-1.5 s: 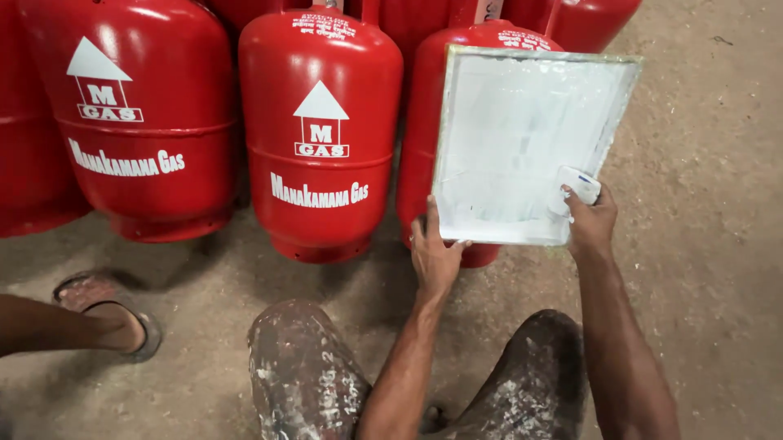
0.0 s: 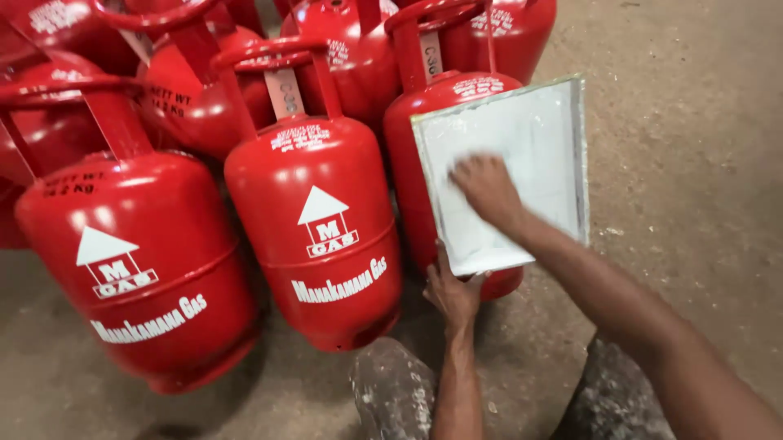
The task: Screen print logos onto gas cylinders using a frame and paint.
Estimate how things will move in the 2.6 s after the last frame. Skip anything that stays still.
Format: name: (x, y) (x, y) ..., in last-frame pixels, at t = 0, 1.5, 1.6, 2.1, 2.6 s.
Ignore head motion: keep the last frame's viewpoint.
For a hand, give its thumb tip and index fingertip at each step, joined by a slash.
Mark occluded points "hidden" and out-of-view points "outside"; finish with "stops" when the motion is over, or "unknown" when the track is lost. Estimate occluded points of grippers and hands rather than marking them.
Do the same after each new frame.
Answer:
rectangular screen printing frame: (504, 177) (517, 182) (518, 185) (524, 183) (527, 182)
small paint-covered squeegee: (458, 175) (526, 144) (524, 118) (529, 123) (537, 130)
left hand: (488, 277)/(438, 242) (519, 275)/(469, 252) (520, 275)/(471, 253) (527, 273)/(484, 255) (534, 276)/(495, 258)
right hand: (463, 187)/(453, 176) (531, 157)/(523, 150) (526, 137)/(522, 131) (539, 146)/(530, 131) (542, 155)/(538, 134)

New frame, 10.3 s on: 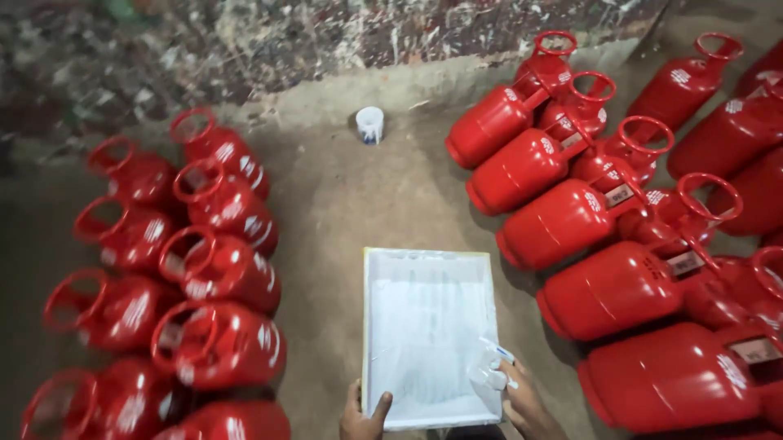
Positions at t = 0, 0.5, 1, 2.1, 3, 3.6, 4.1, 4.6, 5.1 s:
rectangular screen printing frame: (431, 339) (365, 165) (364, 77) (422, 25) (454, 34) (475, 48) (493, 44) (512, 40) (509, 24)
small paint-covered squeegee: (491, 367) (411, 176) (391, 86) (406, 66) (444, 46) (460, 64) (488, 65) (514, 66) (510, 70)
right hand: (496, 362)/(492, 355) (413, 169)/(410, 171) (396, 78)/(397, 82) (401, 59)/(401, 62) (449, 43)/(453, 48) (458, 63)/(462, 69) unknown

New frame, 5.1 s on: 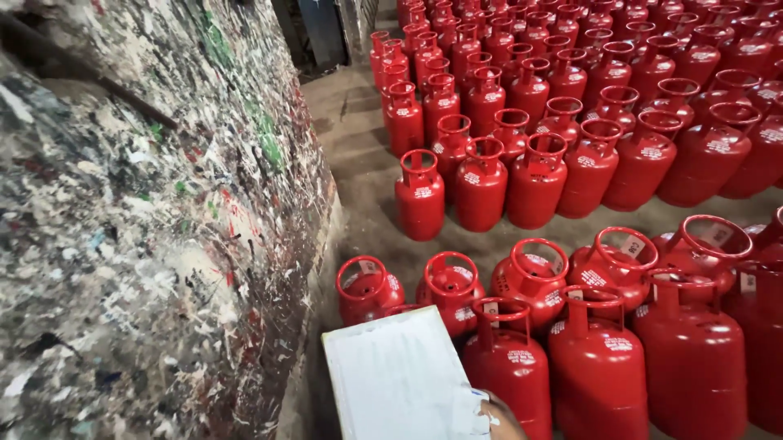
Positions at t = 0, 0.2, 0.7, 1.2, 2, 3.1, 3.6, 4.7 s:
rectangular screen printing frame: (404, 389) (395, 421) outside outside outside outside outside outside
small paint-covered squeegee: (467, 412) (451, 418) outside outside outside outside outside outside
left hand: (371, 430)/(366, 413) outside/(366, 436) outside outside outside outside outside outside
right hand: (476, 404)/(466, 389) (463, 426)/(457, 404) outside outside outside outside outside outside

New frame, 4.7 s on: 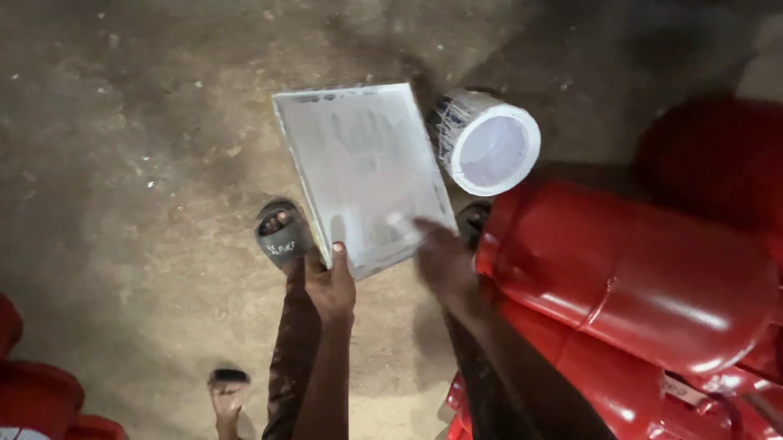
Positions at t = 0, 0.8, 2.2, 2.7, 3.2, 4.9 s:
small paint-covered squeegee: (404, 227) (485, 184) (469, 205) (447, 216) hidden outside
left hand: (338, 247)/(324, 237) (337, 247)/(322, 236) (330, 242)/(316, 235) (324, 240)/(314, 236) (332, 237)/(313, 228) unknown
right hand: (422, 240)/(411, 214) (494, 162)/(485, 163) (482, 189)/(472, 181) (450, 230)/(454, 206) (469, 152)/(470, 139) outside

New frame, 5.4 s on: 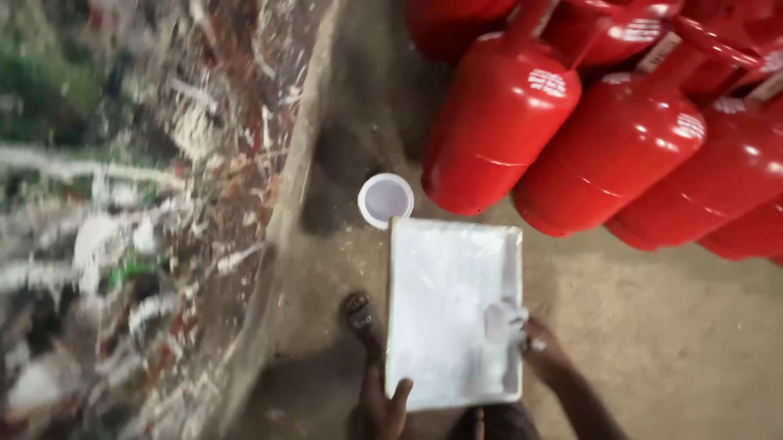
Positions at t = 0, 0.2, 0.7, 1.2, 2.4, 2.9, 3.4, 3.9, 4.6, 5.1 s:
rectangular screen printing frame: (454, 313) (425, 339) (499, 352) (543, 272) (523, 166) (519, 161) (516, 157) (509, 157) (515, 159) (516, 157)
small paint-covered squeegee: (503, 321) (472, 357) (522, 388) (554, 309) (474, 192) (479, 138) (479, 145) (482, 146) (521, 133) (530, 133)
left hand: (410, 379)/(379, 352) (386, 397)/(355, 359) (454, 402)/(438, 335) (482, 313)/(476, 266) (461, 207)/(447, 171) (459, 206)/(447, 169) (457, 202)/(445, 166) (457, 204)/(440, 169) (468, 209)/(447, 179) (471, 211)/(453, 186)
right hand: (513, 338)/(503, 317) (482, 365)/(475, 351) (535, 390)/(526, 380) (560, 311)/(555, 305) (483, 200)/(483, 186) (483, 145)/(479, 140) (481, 156)/(477, 145) (486, 150)/(486, 148) (520, 144)/(520, 137) (530, 146)/(529, 136)

